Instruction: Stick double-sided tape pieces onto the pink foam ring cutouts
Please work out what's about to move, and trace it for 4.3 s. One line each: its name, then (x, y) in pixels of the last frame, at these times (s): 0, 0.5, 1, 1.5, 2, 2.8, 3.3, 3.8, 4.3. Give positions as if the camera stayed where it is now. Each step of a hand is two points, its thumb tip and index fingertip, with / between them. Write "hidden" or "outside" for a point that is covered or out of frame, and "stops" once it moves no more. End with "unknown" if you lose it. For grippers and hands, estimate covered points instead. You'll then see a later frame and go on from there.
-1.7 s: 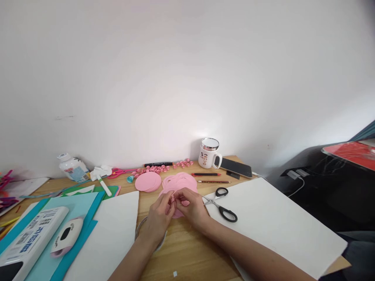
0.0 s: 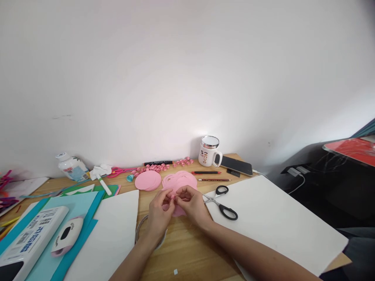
small rolled pink piece: (173, 197) (174, 197) (173, 197) (172, 196) (172, 196) (172, 195) (159, 189) stops
left hand: (173, 200)/(175, 191) (175, 199)/(173, 187) (175, 199)/(176, 197) (175, 197)/(175, 195) (176, 196)/(175, 193) (174, 197)/(175, 192) (161, 189)/(162, 185) (165, 191)/(166, 187) (164, 190)/(163, 185)
right hand: (175, 198)/(176, 196) (175, 197)/(178, 195) (174, 198)/(178, 195) (174, 198)/(176, 197) (175, 198)/(178, 198) (174, 197)/(176, 195) (163, 245)/(161, 241) (165, 238)/(163, 237) (176, 258)/(156, 258)

